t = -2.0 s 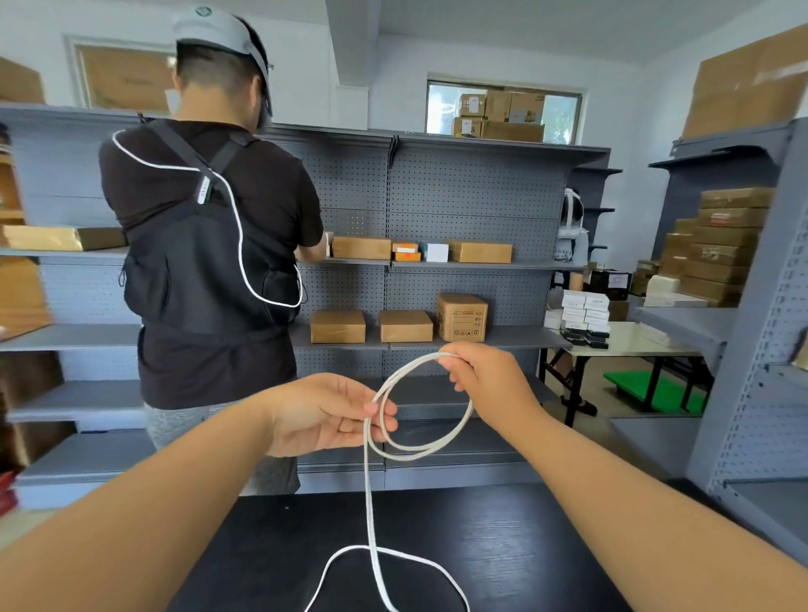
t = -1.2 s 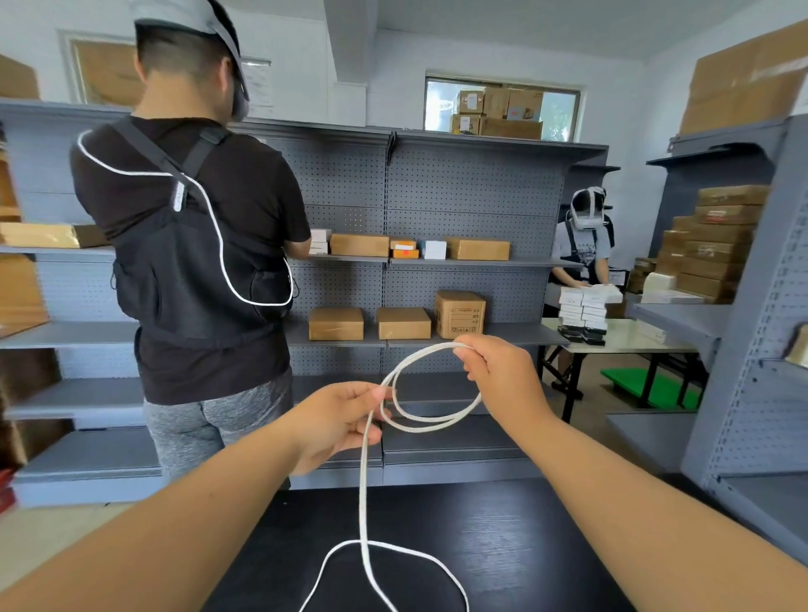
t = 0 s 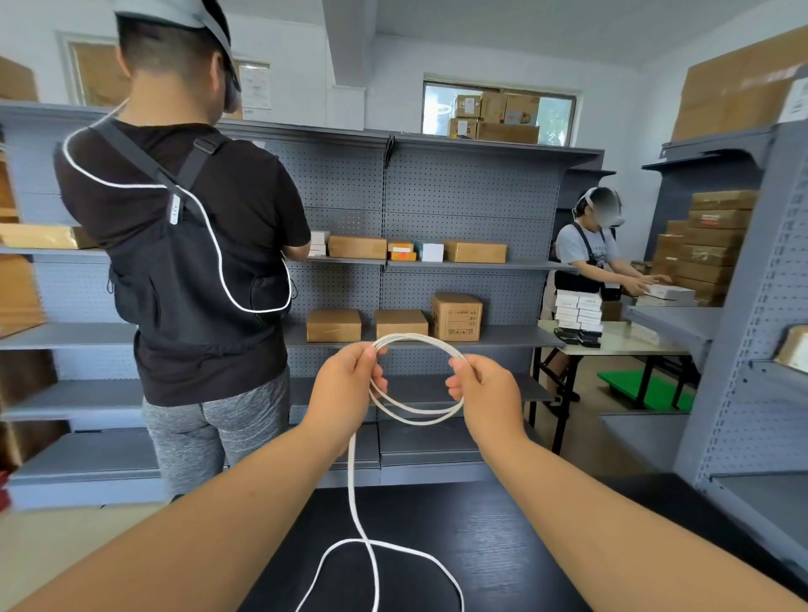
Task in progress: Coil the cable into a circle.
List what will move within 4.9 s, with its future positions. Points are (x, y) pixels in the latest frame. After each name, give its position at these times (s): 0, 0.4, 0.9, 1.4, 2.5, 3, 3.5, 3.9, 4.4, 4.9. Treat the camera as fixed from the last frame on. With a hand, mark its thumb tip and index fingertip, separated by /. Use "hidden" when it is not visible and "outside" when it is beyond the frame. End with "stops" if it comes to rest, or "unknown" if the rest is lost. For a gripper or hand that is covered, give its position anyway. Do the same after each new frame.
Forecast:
white cable with green connector: (407, 404) (400, 402) (403, 427) (409, 418) (395, 437) (411, 415) (419, 388) (418, 385) (408, 387) (406, 388)
left hand: (368, 346)/(391, 353) (375, 328)/(388, 340) (385, 349)/(395, 366) (396, 373)/(403, 375) (392, 367)/(405, 372) (379, 381)/(398, 394) (391, 376)/(399, 377) (376, 352)/(388, 360) (361, 346)/(384, 349) (367, 354)/(376, 341)
right hand: (459, 357)/(447, 364) (442, 363)/(435, 368) (424, 357)/(420, 371) (446, 347)/(438, 366) (418, 365)/(419, 374) (455, 348)/(447, 365) (486, 330)/(469, 330) (481, 343)/(465, 345) (461, 366)/(448, 372) (461, 368)/(448, 372)

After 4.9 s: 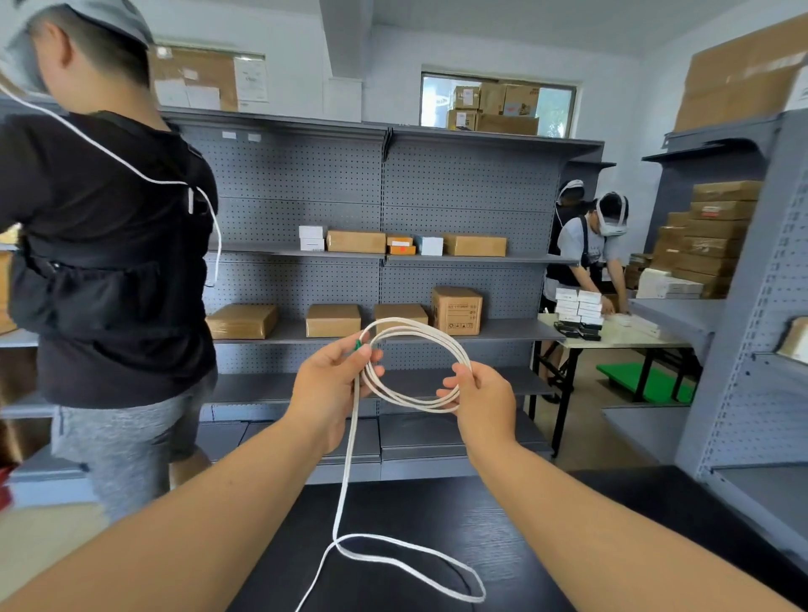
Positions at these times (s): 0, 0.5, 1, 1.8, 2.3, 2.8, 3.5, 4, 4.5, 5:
white cable with green connector: (408, 384) (397, 383) (405, 388) (410, 389) (401, 386) (395, 393) (408, 418) (405, 411) (402, 427) (419, 439)
left hand: (368, 350)/(377, 336) (359, 344)/(359, 336) (359, 355)/(360, 332) (365, 354)/(378, 337) (358, 338)/(356, 339) (358, 332)/(356, 332) (389, 353)/(385, 349) (379, 355)/(383, 352) (398, 360)/(399, 354) (413, 382)/(411, 382)
right hand: (463, 363)/(450, 368) (454, 362)/(438, 368) (461, 364)/(447, 367) (466, 366)/(453, 367) (447, 368)/(440, 354) (437, 358)/(423, 345) (430, 344)/(415, 342) (430, 351)/(416, 351) (412, 353)/(406, 361) (423, 366)/(428, 380)

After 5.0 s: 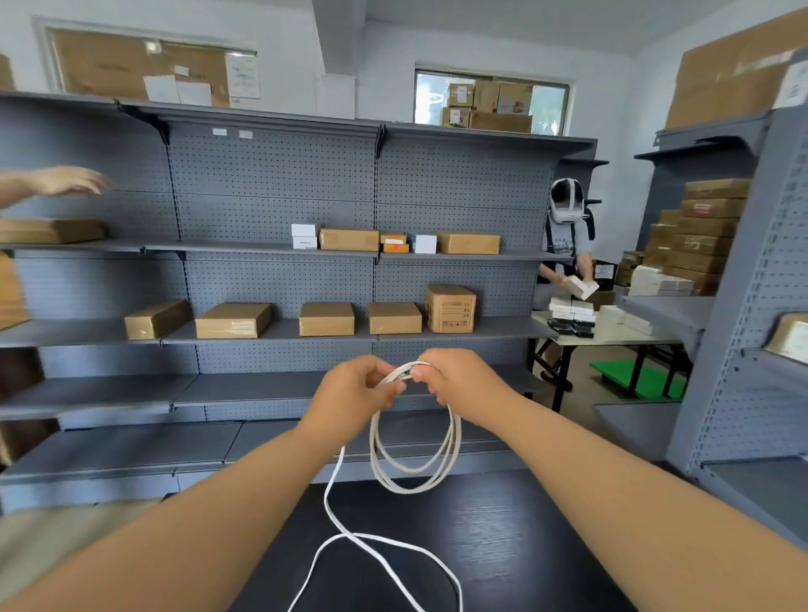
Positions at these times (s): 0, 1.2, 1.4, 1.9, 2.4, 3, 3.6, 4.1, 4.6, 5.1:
white cable with green connector: (409, 438) (407, 388) (403, 386) (400, 412) (414, 397) (406, 400) (394, 416) (417, 406) (418, 387) (404, 390)
left hand: (403, 381)/(401, 381) (371, 341)/(375, 368) (369, 336)/(371, 363) (378, 355)/(376, 377) (381, 361)/(388, 375) (373, 344)/(384, 358) (387, 350)/(388, 357) (389, 378)/(404, 382) (382, 356)/(402, 362) (374, 337)/(379, 360)
right hand: (413, 365)/(418, 379) (460, 350)/(443, 365) (449, 350)/(435, 359) (410, 365)/(415, 385) (436, 344)/(438, 366) (442, 358)/(426, 369) (411, 354)/(412, 366) (444, 338)/(432, 347) (469, 333)/(449, 339) (438, 335)/(434, 319)

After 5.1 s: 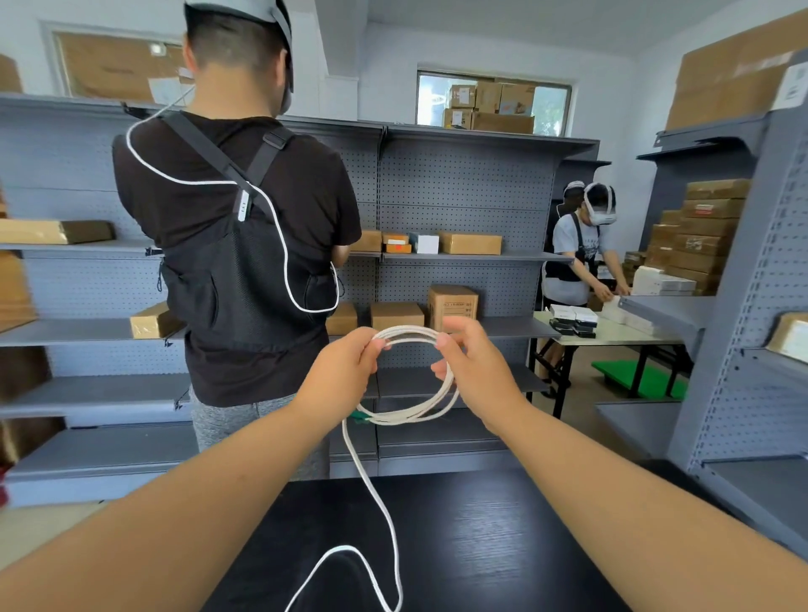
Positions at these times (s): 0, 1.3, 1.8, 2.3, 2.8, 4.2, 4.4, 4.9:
white cable with green connector: (407, 385) (423, 383) (425, 389) (420, 391) (418, 404) (409, 379) (406, 379) (413, 382)
left hand: (378, 333)/(383, 356) (375, 342)/(401, 360) (393, 370)/(396, 371) (382, 361)/(393, 359) (392, 361)/(395, 366) (365, 332)/(385, 350) (362, 331)/(384, 346) (389, 341)/(391, 364)
right hand: (440, 332)/(436, 316) (473, 326)/(456, 336) (475, 338)/(455, 344) (460, 334)/(449, 334) (435, 343)/(425, 340) (453, 337)/(438, 335) (438, 334)/(429, 333) (435, 323)/(420, 329)

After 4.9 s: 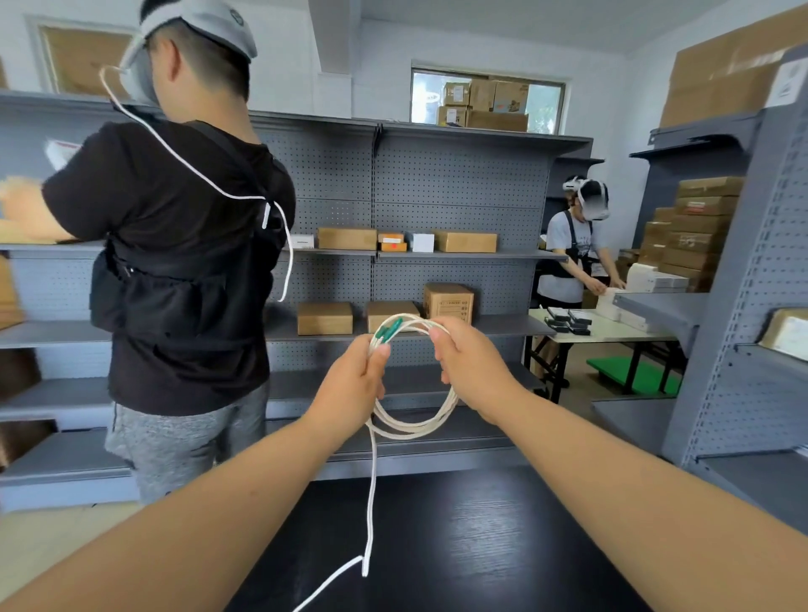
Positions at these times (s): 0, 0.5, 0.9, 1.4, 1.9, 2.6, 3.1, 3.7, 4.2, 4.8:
white cable with green connector: (410, 382) (405, 393) (400, 417) (407, 424) (415, 400) (423, 387) (420, 392) (411, 409) (437, 398) (429, 381)
left hand: (386, 341)/(388, 364) (383, 359)/(372, 371) (389, 371)/(379, 379) (386, 367)/(398, 390) (380, 360)/(408, 367) (398, 359)/(393, 377) (395, 350)/(379, 367) (405, 362)/(388, 373) (403, 381)/(385, 400) (408, 344)/(408, 351)
right hand: (432, 322)/(417, 328) (433, 345)/(431, 319) (417, 368)/(414, 359) (426, 362)/(420, 356) (450, 343)/(440, 340) (464, 338)/(459, 326) (455, 363)/(451, 365) (425, 365)/(421, 361) (454, 356)/(452, 362) (467, 334)/(456, 340)

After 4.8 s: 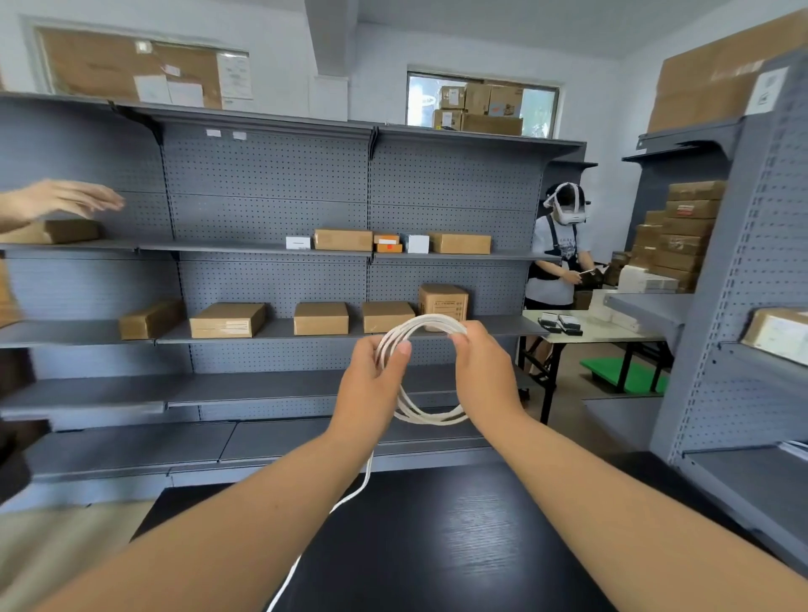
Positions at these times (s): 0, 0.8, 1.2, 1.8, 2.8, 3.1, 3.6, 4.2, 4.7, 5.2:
white cable with green connector: (422, 374) (403, 385) (401, 394) (414, 388) (413, 404) (405, 393) (397, 393) (404, 401) (406, 399) (420, 391)
left hand: (401, 338)/(402, 345) (397, 328)/(397, 340) (398, 333)/(399, 338) (386, 365)/(393, 368) (389, 393)/(392, 389) (383, 373)/(383, 376) (377, 361)/(380, 366) (378, 376)/(383, 385) (381, 375)/(384, 382) (397, 392)/(398, 376)
right hand: (458, 329)/(448, 335) (429, 346)/(429, 321) (418, 347)/(414, 337) (448, 345)/(438, 351) (433, 351)/(431, 356) (447, 351)/(441, 365) (432, 354)/(429, 354) (429, 355)/(429, 356) (435, 356)/(434, 359) (457, 348)/(454, 351)

